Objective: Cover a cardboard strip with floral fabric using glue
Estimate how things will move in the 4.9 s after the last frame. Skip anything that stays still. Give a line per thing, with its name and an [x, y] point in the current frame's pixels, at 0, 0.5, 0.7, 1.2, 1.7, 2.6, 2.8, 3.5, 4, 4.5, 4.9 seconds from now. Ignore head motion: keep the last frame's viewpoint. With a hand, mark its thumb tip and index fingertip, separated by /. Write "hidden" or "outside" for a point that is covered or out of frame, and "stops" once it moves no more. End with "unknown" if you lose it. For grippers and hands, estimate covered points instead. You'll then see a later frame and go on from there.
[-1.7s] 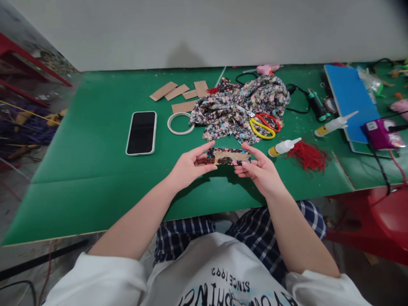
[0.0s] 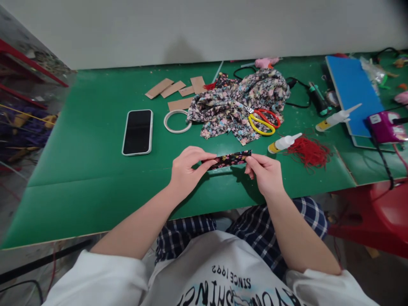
cardboard strip covered in black floral fabric: [229, 160] [230, 158] [230, 158] [233, 164] [234, 163] [231, 166] [228, 163] [218, 175] stops
left hand: [215, 161]/[216, 157] [222, 169]/[218, 148] [222, 170]/[219, 150] [224, 177]/[223, 152] [221, 174]/[225, 157] [216, 162]/[221, 154] [213, 168]/[220, 163] [206, 192]/[211, 184] [207, 195]/[212, 188] [208, 195]/[213, 185] [210, 188]/[211, 183]
right hand: [246, 156]/[245, 165] [252, 153]/[250, 166] [245, 162]/[251, 141] [239, 177]/[244, 143] [240, 175]/[248, 143] [236, 177]/[236, 158] [237, 175]/[234, 160] [216, 183]/[213, 181] stops

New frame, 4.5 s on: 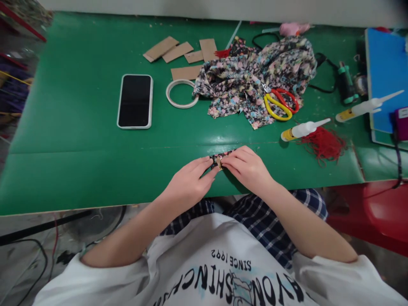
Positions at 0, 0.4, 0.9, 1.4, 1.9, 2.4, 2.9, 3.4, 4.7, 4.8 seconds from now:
left hand: [213, 179]/[220, 169] [217, 172]/[217, 167] [215, 171]/[218, 167] [216, 172]/[218, 170] [215, 172]/[216, 168] [218, 172]/[216, 172] [214, 169]/[214, 170] stops

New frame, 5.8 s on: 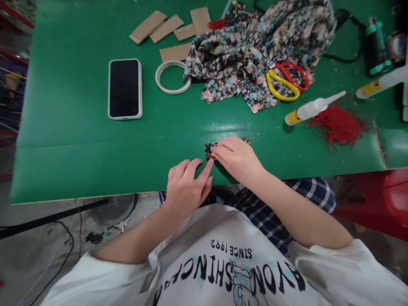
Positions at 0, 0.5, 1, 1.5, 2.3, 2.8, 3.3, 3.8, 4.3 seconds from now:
left hand: [209, 179]/[213, 162] [205, 168]/[206, 160] [207, 159]/[207, 157] [207, 156]/[205, 159] [203, 165]/[206, 159] [205, 175]/[214, 160] [208, 173]/[215, 158] [210, 174]/[215, 162] [210, 179]/[216, 164]
right hand: [215, 153]/[214, 155] [215, 156]/[213, 157] [217, 154]/[214, 154] [212, 156]/[214, 155] [215, 153]/[215, 158] [212, 153]/[214, 157] [221, 162]/[213, 159] [221, 159]/[213, 156] [221, 158]/[214, 157]

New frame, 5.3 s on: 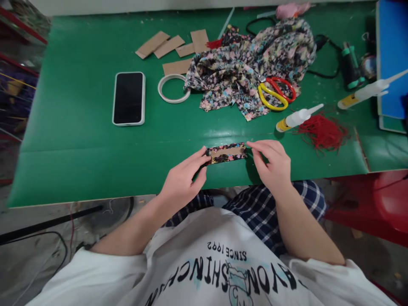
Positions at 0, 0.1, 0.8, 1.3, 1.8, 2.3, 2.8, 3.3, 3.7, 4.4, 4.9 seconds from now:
left hand: [204, 170]/[210, 159] [204, 170]/[210, 157] [216, 183]/[216, 161] stops
right hand: [256, 152]/[246, 145] [256, 154]/[244, 147] [248, 156]/[235, 149] [249, 156]/[236, 149] [249, 158]/[236, 151] [246, 160]/[234, 155] [245, 160]/[234, 156] [246, 158]/[235, 155] [248, 157]/[236, 154] [248, 156]/[235, 152] [249, 154]/[235, 148]

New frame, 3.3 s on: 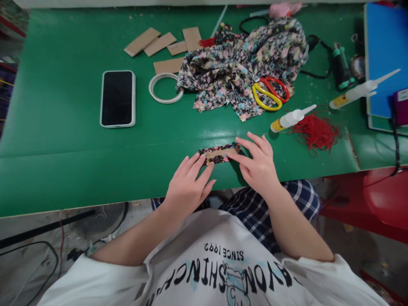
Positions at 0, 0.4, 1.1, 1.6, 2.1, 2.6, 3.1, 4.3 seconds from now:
left hand: [213, 181]/[214, 165] [214, 180]/[213, 166] [236, 184]/[239, 168] [237, 181]/[239, 168] [237, 180]/[238, 168] [237, 182]/[238, 170] [237, 180]/[237, 169] [228, 139]/[229, 138]
right hand: [241, 159]/[230, 156] [243, 158]/[231, 156] [243, 158]/[230, 153] [244, 156]/[230, 149] [239, 156]/[228, 155] [243, 155]/[229, 154] [239, 155]/[233, 157] [262, 149]/[258, 150]

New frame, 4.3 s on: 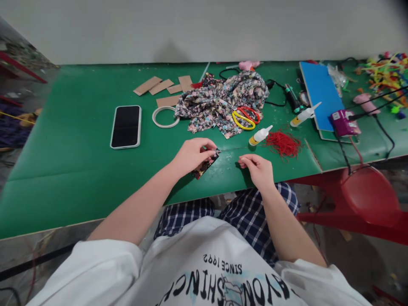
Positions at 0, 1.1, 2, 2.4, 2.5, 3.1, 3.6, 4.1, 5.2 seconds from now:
white glue bottle with yellow label: [259, 136] [259, 136] [259, 136] [259, 136] [259, 136] [259, 136] [259, 136] [259, 136] [225, 172]
left hand: [215, 152]/[216, 151] [190, 146]/[190, 145] [183, 139]/[187, 138] [182, 135]/[178, 144] [181, 135]/[181, 141] [180, 136]/[183, 133] [195, 181]/[196, 174] [199, 182]/[201, 176] [197, 183]/[200, 179]
right hand: [242, 158]/[239, 159] [232, 153]/[232, 152] [240, 149]/[239, 147] [228, 161]/[223, 157] [218, 170]/[211, 165] [207, 177]/[199, 175] [235, 167]/[234, 171] [245, 164]/[244, 158] [221, 177]/[222, 169]

